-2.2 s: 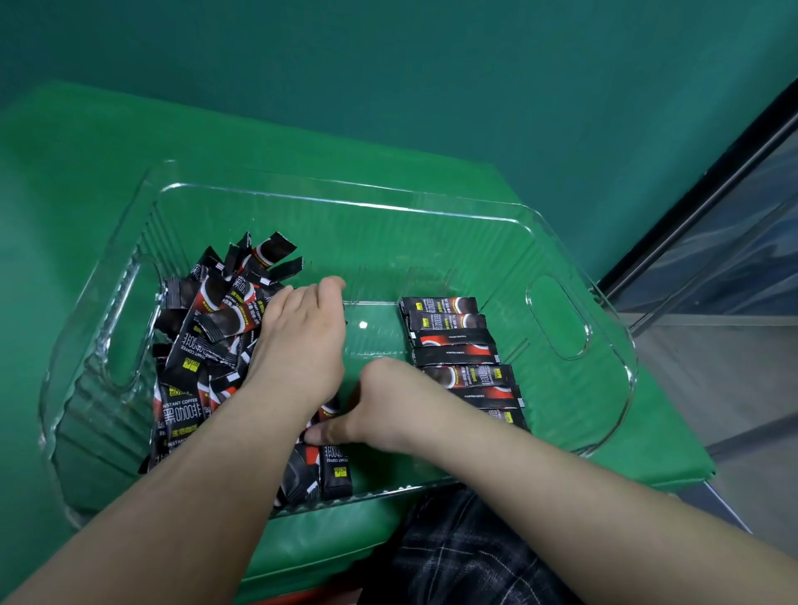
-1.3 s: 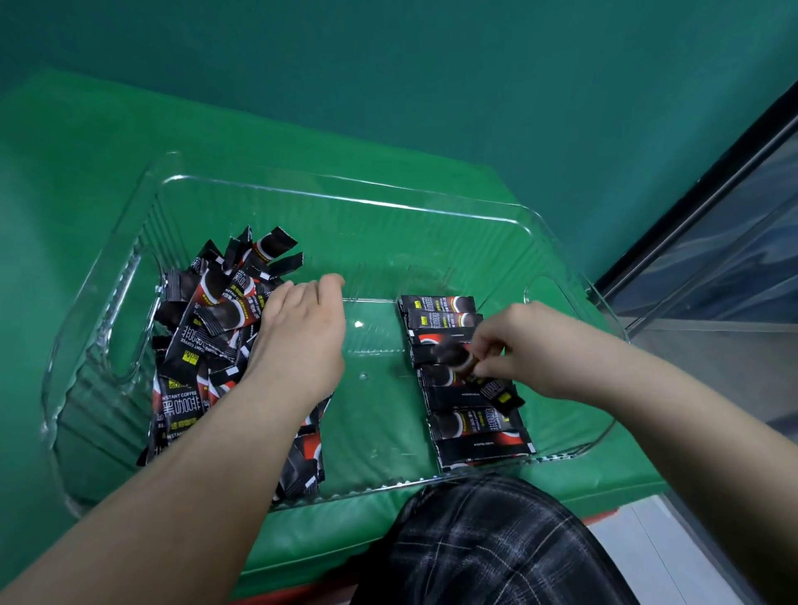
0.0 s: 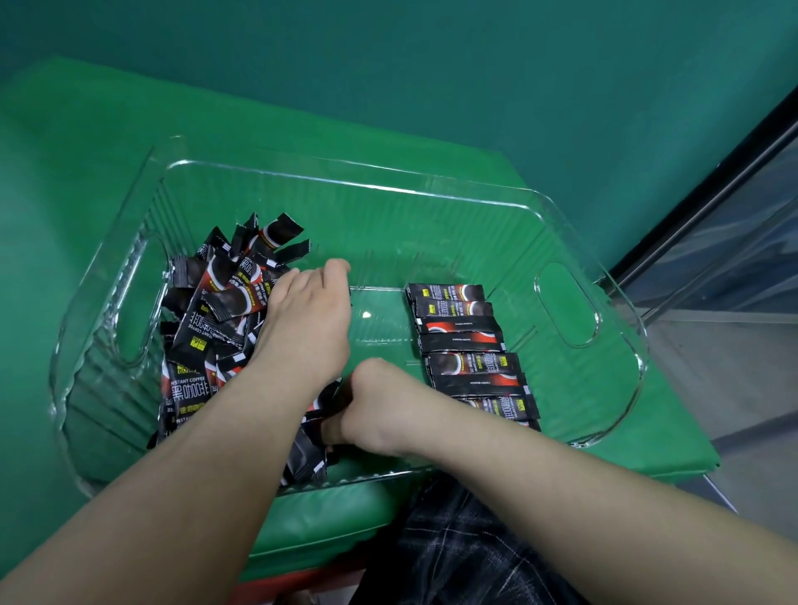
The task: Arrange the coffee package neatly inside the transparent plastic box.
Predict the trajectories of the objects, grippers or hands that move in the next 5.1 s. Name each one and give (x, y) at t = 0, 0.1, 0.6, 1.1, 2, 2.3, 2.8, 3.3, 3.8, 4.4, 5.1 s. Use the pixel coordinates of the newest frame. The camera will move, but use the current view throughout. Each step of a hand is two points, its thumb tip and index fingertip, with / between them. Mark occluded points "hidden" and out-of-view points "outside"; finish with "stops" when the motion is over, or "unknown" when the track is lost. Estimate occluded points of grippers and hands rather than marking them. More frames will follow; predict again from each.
black coffee sachet with red end: (327, 405) (354, 417) (491, 438) (477, 441) (484, 440) (480, 439) (481, 445) (503, 429) stops
black coffee sachet: hidden hidden (329, 410) (329, 410) (329, 410) (329, 410) (329, 410) (329, 410) (330, 400) (336, 424) (436, 295)
right hand: (315, 431)/(343, 431) (353, 413)/(373, 425) (503, 413)/(494, 402) (480, 450)/(467, 436) (459, 428)/(437, 433) (469, 415)/(427, 432) (460, 424)/(426, 438) (423, 397)/(396, 395) (345, 393)/(359, 385) (333, 431)/(351, 403) (439, 309)/(450, 283)

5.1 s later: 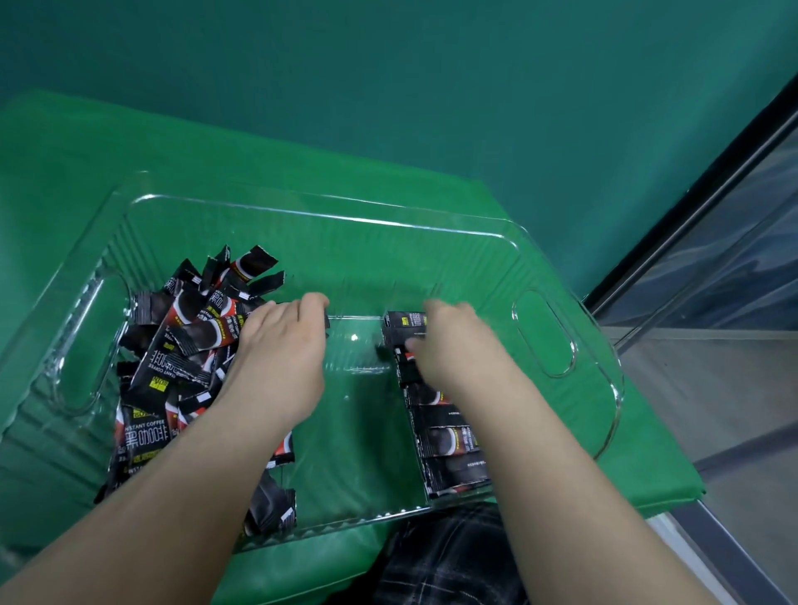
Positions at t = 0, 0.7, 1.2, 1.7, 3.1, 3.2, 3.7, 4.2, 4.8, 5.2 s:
black coffee sachet: hidden hidden hidden hidden hidden hidden hidden (350, 322) (406, 318) (420, 320)
left hand: (303, 347)/(321, 295) (307, 343)/(321, 290) (306, 346)/(323, 293) (305, 347)/(322, 293) (304, 346)/(323, 293) (303, 348)/(322, 295) (312, 347)/(308, 271) (312, 348)/(310, 274) (310, 347)/(312, 275) (311, 350)/(313, 281)
right hand: (417, 338)/(428, 311) (369, 379)/(385, 324) (366, 369)/(390, 314) (368, 381)/(388, 321) (353, 421)/(415, 364) (353, 418)/(414, 362) (330, 335)/(339, 326) (379, 302)/(379, 307) (363, 383)/(354, 316) (346, 361)/(383, 316)

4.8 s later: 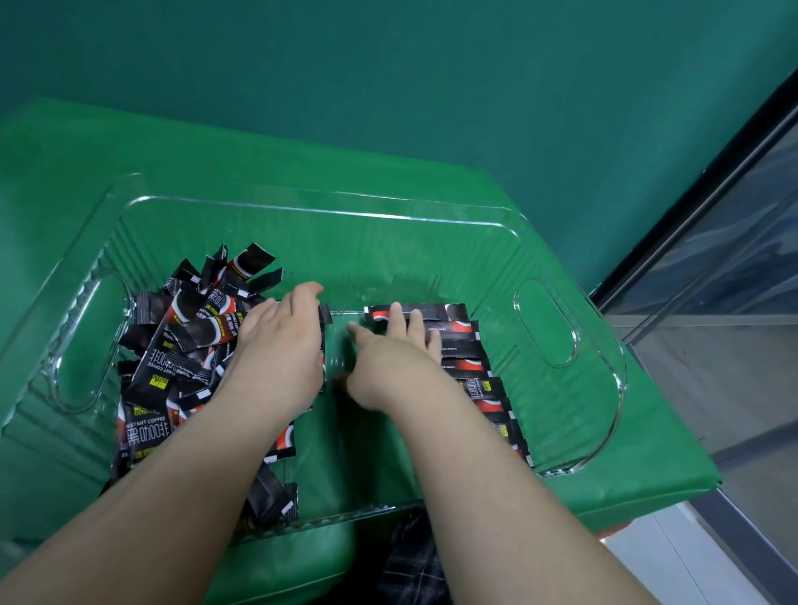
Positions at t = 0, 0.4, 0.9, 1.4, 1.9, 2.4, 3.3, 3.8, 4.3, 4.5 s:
black coffee sachet: (407, 312) (421, 313) (424, 312) (426, 313) (412, 307) (445, 267) (420, 310) (415, 309) (437, 292) (426, 310)
right hand: (364, 377)/(354, 311) (347, 356)/(385, 310) (341, 353)/(367, 306) (346, 353)/(371, 324) (392, 318)/(416, 276) (457, 251)/(458, 213) (413, 327)/(444, 270) (418, 319)/(421, 284) (424, 300)/(427, 298) (417, 318)/(421, 309)

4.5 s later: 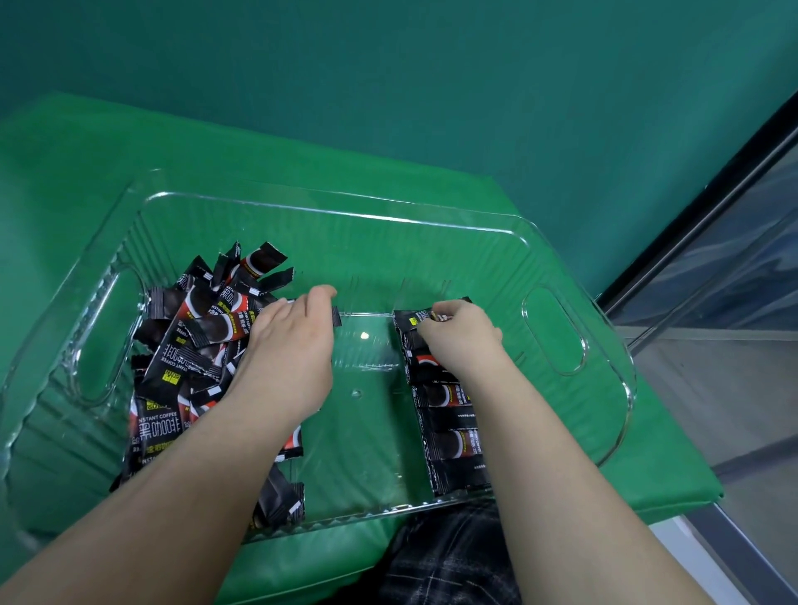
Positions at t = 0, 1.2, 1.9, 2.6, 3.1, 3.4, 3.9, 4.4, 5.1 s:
black coffee sachet: (434, 314) (432, 339) (431, 339) (432, 342) (433, 337) stops
right hand: (425, 321)/(428, 313) (442, 344)/(440, 324) (454, 341)/(448, 336) (462, 332)/(446, 332) (452, 325)/(448, 323) (447, 337)/(443, 334) (440, 360)/(438, 343) (451, 357)/(444, 346) (416, 350)/(420, 321)

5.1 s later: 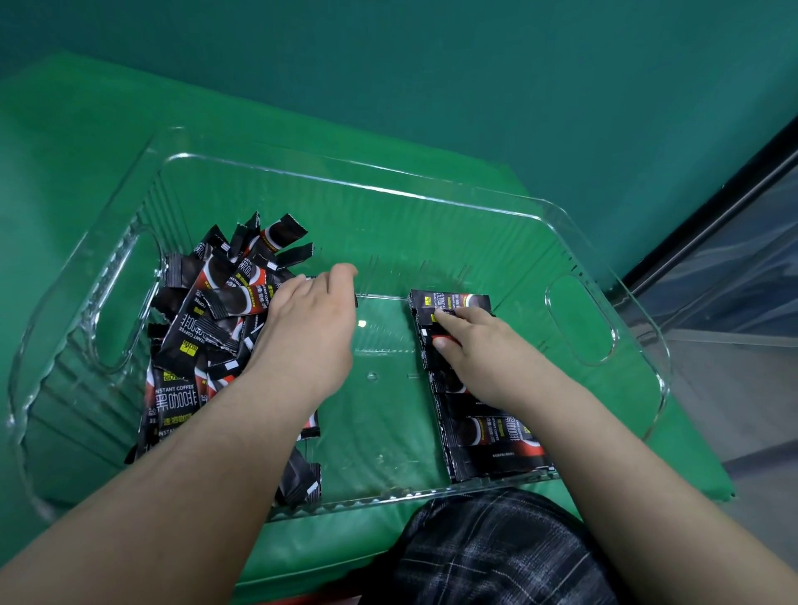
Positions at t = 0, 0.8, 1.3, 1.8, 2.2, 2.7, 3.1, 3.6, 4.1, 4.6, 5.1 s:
black coffee sachet: hidden hidden (353, 300) (356, 288) (421, 255) (457, 331) (452, 327) (449, 331) (445, 338) stops
black coffee sachet: hidden hidden hidden hidden (367, 317) (367, 317) (367, 317) (365, 316) (398, 268) (465, 355) (457, 356)
left hand: (326, 325)/(351, 258) (327, 324)/(350, 257) (331, 325)/(340, 241) (333, 321)/(342, 247) (339, 322)/(357, 285) (329, 321)/(355, 281) (335, 325)/(355, 283) (334, 324)/(350, 284) (333, 320)/(349, 271) stops
right hand: (434, 335)/(437, 306) (399, 331)/(405, 316) (376, 307)/(373, 285) (364, 287)/(357, 291) (456, 229)/(455, 227) (430, 309)/(419, 319) (455, 338)/(451, 313) (382, 314)/(389, 284) (427, 253)/(431, 253) (441, 333)/(433, 335) (449, 360)/(447, 336)

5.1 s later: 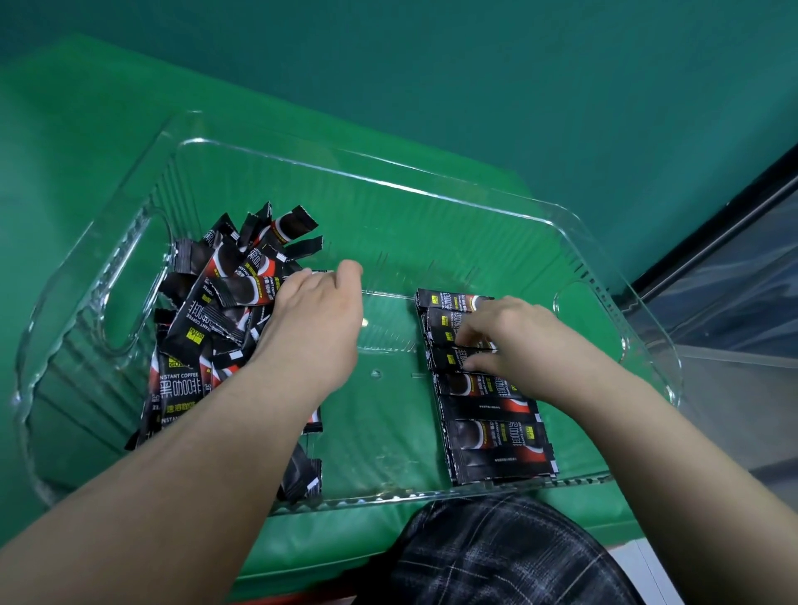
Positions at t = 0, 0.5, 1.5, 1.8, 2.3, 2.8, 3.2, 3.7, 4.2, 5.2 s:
black coffee sachet: hidden (364, 308) (485, 383) (478, 391) (462, 383) stops
black coffee sachet: hidden hidden hidden hidden hidden hidden hidden hidden (323, 330) (523, 386)
left hand: (334, 320)/(357, 270) (334, 324)/(346, 235) (336, 324)/(349, 238) (335, 324)/(350, 238) (336, 325)/(351, 240) (336, 324)/(352, 240) (339, 326)/(349, 241) (348, 340)/(376, 252) (351, 396)/(333, 288) (348, 385)/(331, 268)
right hand: (454, 362)/(453, 338) (375, 305)/(385, 312) (474, 367)/(468, 367) (467, 389)/(464, 370) (459, 384)/(455, 372) (457, 361)/(409, 345) (372, 342)/(371, 323) (379, 349)/(383, 335) (332, 344)/(345, 323) (483, 344)/(464, 345)

